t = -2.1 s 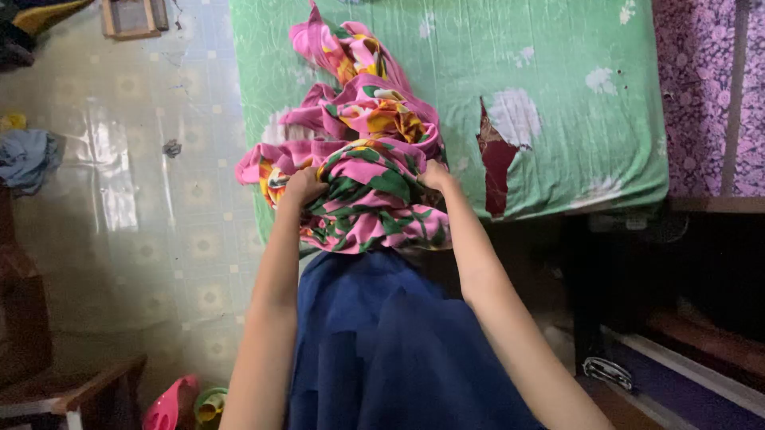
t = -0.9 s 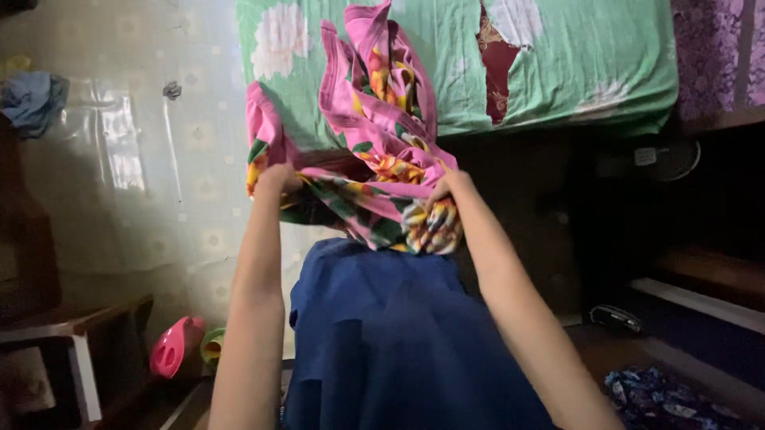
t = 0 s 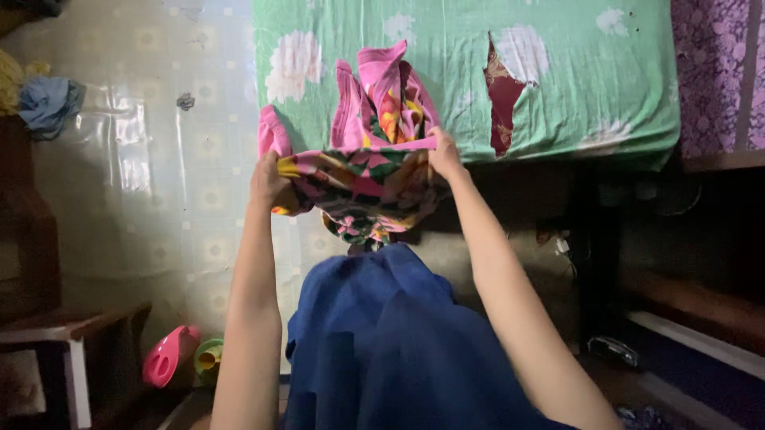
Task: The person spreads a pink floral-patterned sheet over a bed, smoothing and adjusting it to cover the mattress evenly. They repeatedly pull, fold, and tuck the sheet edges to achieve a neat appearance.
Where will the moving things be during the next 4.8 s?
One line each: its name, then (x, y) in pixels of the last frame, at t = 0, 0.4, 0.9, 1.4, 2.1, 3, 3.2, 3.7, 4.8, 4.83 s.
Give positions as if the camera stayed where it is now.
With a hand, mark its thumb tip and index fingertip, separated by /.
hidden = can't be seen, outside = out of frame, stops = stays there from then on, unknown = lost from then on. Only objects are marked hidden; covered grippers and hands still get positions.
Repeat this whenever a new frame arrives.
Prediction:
pink floral sheet: (365, 171) (361, 178) (361, 203) (367, 191) (383, 179) (376, 168) (381, 144) (381, 90) (371, 98) (372, 99)
left hand: (285, 180)/(280, 160) (274, 196)/(274, 177) (276, 200)/(279, 192) (274, 162)/(279, 157) (286, 153)/(291, 148) (265, 131)/(255, 122) (254, 97)/(243, 90) (223, 19)/(213, 3) (275, 41)/(265, 20) (278, 43)/(268, 20)
right hand: (432, 146)/(427, 134) (401, 163)/(392, 138) (432, 206)/(437, 203) (488, 195)/(498, 186) (502, 146)/(506, 143) (543, 108)/(555, 109) (569, 82)/(582, 78) outside (484, 16)/(492, 13) (480, 21)/(490, 14)

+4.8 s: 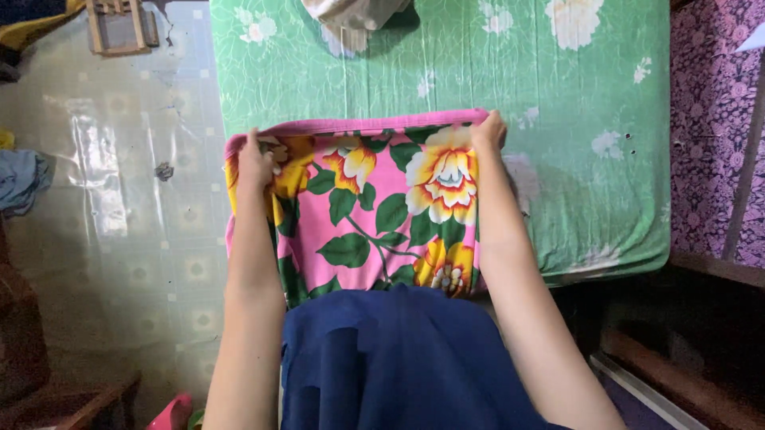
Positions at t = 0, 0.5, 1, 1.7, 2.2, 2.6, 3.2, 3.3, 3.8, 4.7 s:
pink floral sheet: (365, 205) (363, 206) (361, 207) (360, 211) (366, 219) (364, 189) (354, 185) (355, 184) (360, 185) (347, 182)
left hand: (265, 152)/(254, 128) (281, 173)/(276, 170) (288, 219)/(269, 226) (265, 226)/(263, 233) (238, 183)/(240, 189) (174, 87)/(175, 88) (251, 136)/(233, 128) (248, 133)/(236, 131) (246, 158)/(226, 156) (232, 121)/(213, 100)
right hand: (477, 124)/(487, 115) (470, 151)/(484, 144) (462, 198)/(488, 194) (484, 216)/(488, 215) (497, 198)/(513, 180) (553, 91)/(555, 93) (478, 117)/(489, 121) (469, 134)/(487, 119) (437, 95)/(446, 84) (421, 119)/(431, 118)

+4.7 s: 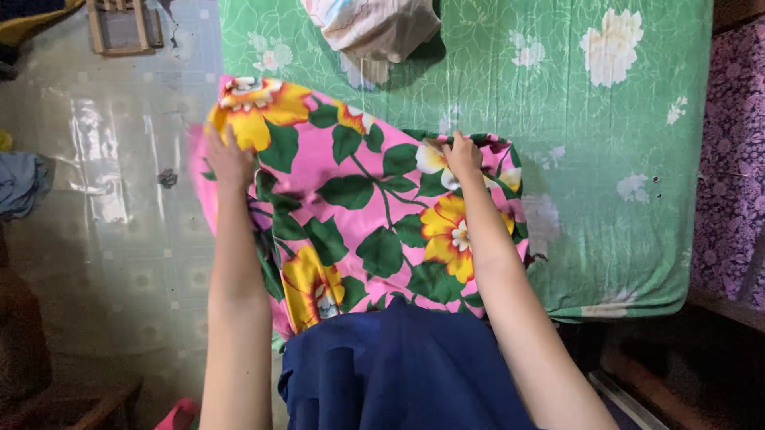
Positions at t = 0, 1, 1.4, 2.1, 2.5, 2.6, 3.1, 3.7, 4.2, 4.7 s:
pink floral sheet: (365, 209) (376, 192) (379, 198) (370, 182) (367, 188) (369, 185) (373, 182) (375, 187) (378, 197) (371, 214)
left hand: (247, 143)/(228, 122) (262, 125)/(248, 109) (248, 119)/(246, 108) (294, 121)/(267, 102) (293, 143)/(262, 119) (285, 145)/(260, 126) (239, 195)/(225, 186) (215, 226)/(206, 220) (267, 261)/(256, 268) (203, 273)/(198, 279)
right hand: (444, 145)/(454, 143) (468, 101)/(472, 93) (455, 117)/(461, 105) (407, 115)/(417, 88) (414, 126)/(433, 99) (414, 129)/(433, 105) (421, 168)/(438, 148) (395, 201)/(407, 175) (373, 230)/(384, 202) (377, 247)/(388, 221)

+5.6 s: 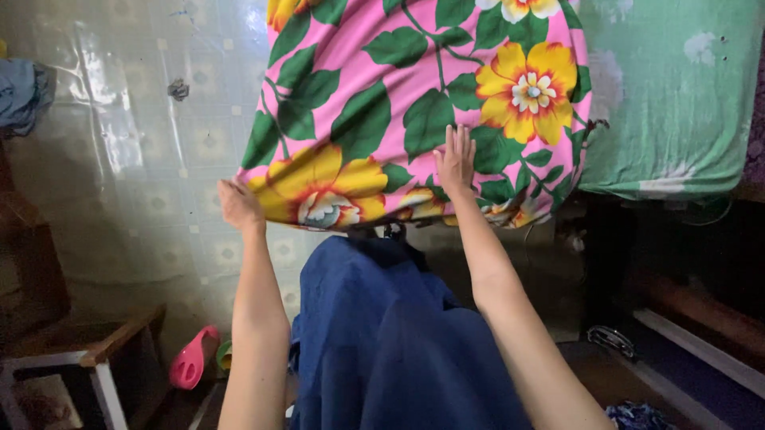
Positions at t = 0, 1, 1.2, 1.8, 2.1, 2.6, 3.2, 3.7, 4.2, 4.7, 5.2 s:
pink floral sheet: (416, 105) (425, 109) (426, 108) (418, 96) (408, 95) (414, 97) (425, 79) (423, 85) (417, 90) (412, 94) (442, 109)
left hand: (241, 176)/(237, 185) (282, 197)/(275, 196) (308, 188)/(303, 184) (425, 155)/(421, 146) (431, 168)/(431, 152) (423, 166)/(423, 150) (452, 133)/(444, 128) (465, 111)/(458, 100) (472, 96)/(460, 77) (472, 102)/(458, 79) (460, 111)/(446, 87)
right hand: (433, 151)/(446, 125) (462, 169)/(467, 169) (489, 157)/(494, 154) (552, 123)/(571, 109) (536, 128)/(538, 133) (591, 116)/(599, 122) (581, 99)/(576, 99) (531, 96)/(533, 80) (527, 84)/(526, 86) (550, 76)/(545, 76) (653, 15)/(661, 29)

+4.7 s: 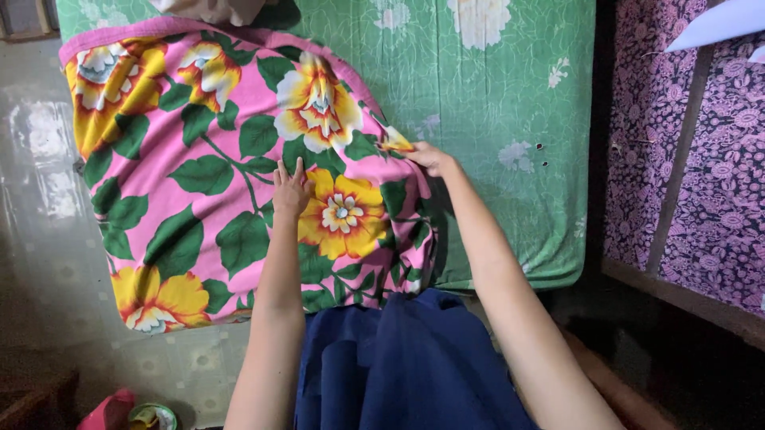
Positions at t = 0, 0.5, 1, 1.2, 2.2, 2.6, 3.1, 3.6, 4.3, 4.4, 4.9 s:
pink floral sheet: (245, 177) (265, 195) (265, 192) (263, 192) (283, 186) (278, 188) (283, 190) (305, 191) stops
left hand: (313, 181)/(299, 158) (313, 184)/(299, 161) (311, 181)/(300, 159) (311, 182)/(299, 162) (310, 177)/(298, 152) (307, 169)/(300, 151) (348, 170)/(335, 147) (329, 157)/(317, 146) (363, 205)/(350, 220) (367, 211)/(353, 226) (346, 227)/(341, 220)
right hand: (395, 152)/(398, 150) (445, 112)/(471, 119) (486, 101)/(481, 102) (487, 122)/(492, 114) (535, 90)/(556, 105) (510, 117)/(521, 109) (519, 141)/(522, 142) (555, 95)/(573, 84) (499, 167)/(493, 189) (488, 175)/(485, 195) (488, 188)/(480, 195)

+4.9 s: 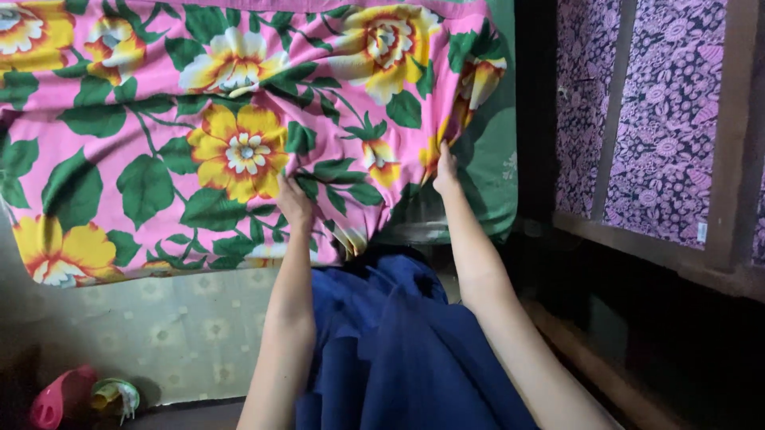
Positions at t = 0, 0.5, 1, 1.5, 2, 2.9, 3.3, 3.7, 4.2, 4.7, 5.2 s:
pink floral sheet: (245, 137) (258, 143) (264, 146) (263, 147) (268, 149) (277, 145) (276, 136) (286, 138) (280, 140) (283, 137) (295, 123)
left hand: (293, 183)/(288, 176) (279, 178)/(275, 182) (286, 198)/(270, 203) (280, 213)/(278, 211) (278, 212)/(270, 219) (295, 209)/(266, 200) (338, 178)/(322, 163) (334, 173)/(328, 163) (333, 138)/(317, 124) (326, 112)/(310, 97) (307, 78)/(300, 77)
right hand: (441, 138)/(437, 149) (497, 140)/(521, 139) (481, 166)/(482, 177) (469, 180)/(467, 183) (511, 165)/(526, 172) (509, 166)/(537, 152) (491, 139)/(511, 128) (526, 128)/(536, 133) (487, 91)/(502, 92) (510, 78)/(518, 74) outside

